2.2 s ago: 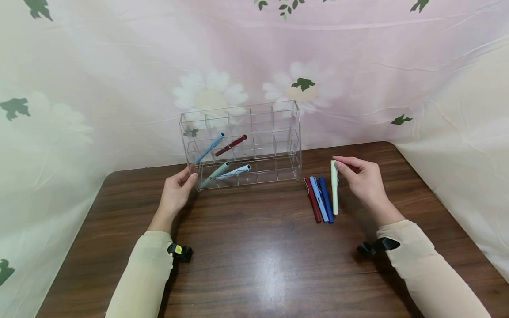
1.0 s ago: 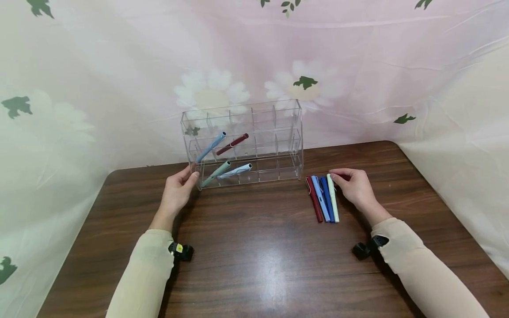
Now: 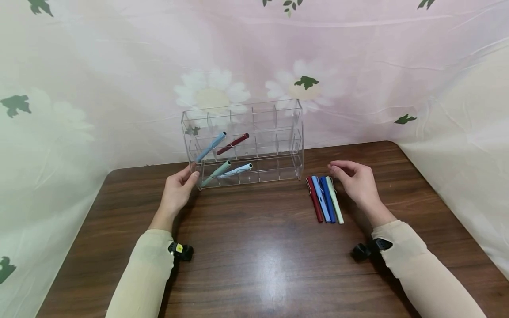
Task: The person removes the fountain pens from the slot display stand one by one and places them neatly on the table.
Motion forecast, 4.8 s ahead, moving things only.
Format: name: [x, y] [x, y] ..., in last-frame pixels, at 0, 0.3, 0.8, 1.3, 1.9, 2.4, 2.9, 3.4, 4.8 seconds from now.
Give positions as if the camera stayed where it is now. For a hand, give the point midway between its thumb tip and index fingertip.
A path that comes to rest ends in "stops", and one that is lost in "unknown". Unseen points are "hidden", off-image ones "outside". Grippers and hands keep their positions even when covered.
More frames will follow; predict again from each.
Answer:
pale blue fountain pen: [236, 171] [236, 171] [236, 171] [236, 171] [236, 171] [236, 171] [236, 171] [236, 171] [249, 164]
right hand: [336, 165] [330, 162] [314, 160] [300, 159] [288, 160] [275, 162] [262, 165] [253, 167] [268, 157]

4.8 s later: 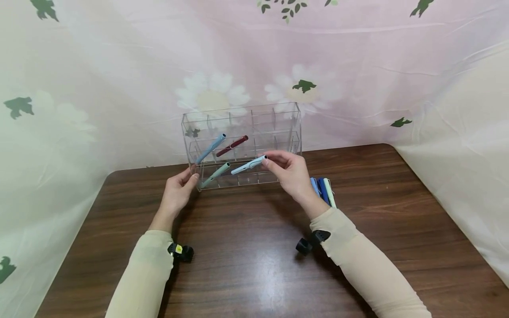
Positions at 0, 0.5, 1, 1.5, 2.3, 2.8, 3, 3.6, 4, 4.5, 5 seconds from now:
pale blue fountain pen: [248, 165] [260, 161] [273, 160] [290, 163] [314, 171] [327, 176] [331, 179] [342, 189] [343, 194] [342, 200] [340, 201]
right hand: [266, 159] [278, 153] [292, 149] [306, 147] [326, 147] [338, 149] [342, 151] [348, 162] [347, 167] [341, 175] [338, 176]

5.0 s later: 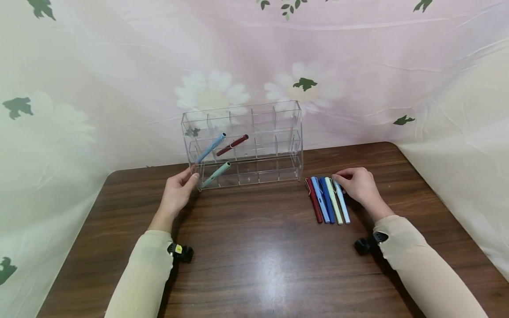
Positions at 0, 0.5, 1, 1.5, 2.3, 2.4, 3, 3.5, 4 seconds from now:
right hand: [340, 176] [343, 177] [346, 168] [333, 155] [303, 145] [299, 145] [281, 140] [264, 137] [253, 135]

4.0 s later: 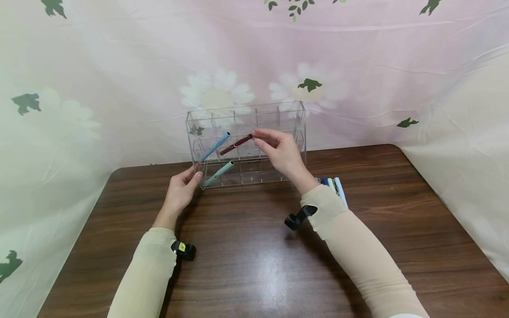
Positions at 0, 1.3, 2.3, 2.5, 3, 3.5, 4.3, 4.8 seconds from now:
dark red fountain pen: [236, 144] [240, 140] [260, 134] [268, 137] [288, 148] [306, 156] [327, 170] [341, 184]
right hand: [258, 135] [256, 131] [278, 120] [285, 120] [302, 125] [319, 132] [337, 145] [347, 155]

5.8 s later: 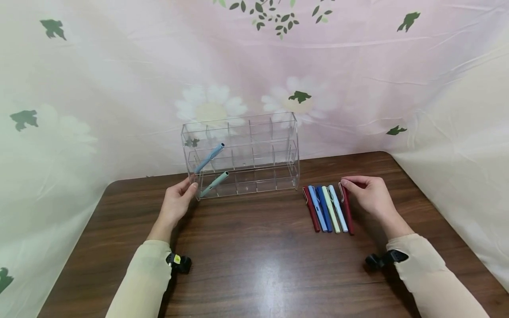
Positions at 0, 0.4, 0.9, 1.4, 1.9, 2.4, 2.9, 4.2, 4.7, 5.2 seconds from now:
right hand: [348, 181] [345, 184] [343, 183] [346, 185] [348, 184] [344, 178] [332, 176] [296, 174] [283, 176] [274, 173]

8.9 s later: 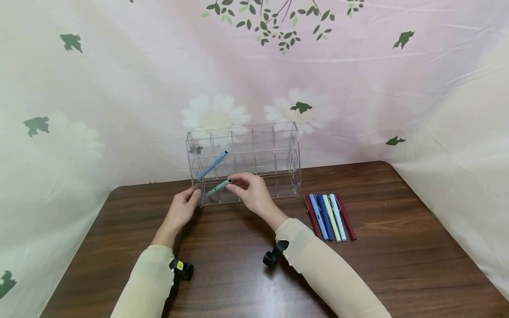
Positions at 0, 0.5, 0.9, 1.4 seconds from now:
sage green fountain pen: [218, 188] [226, 180] [236, 178] [250, 177]
right hand: [230, 184] [239, 175] [250, 171] [267, 166]

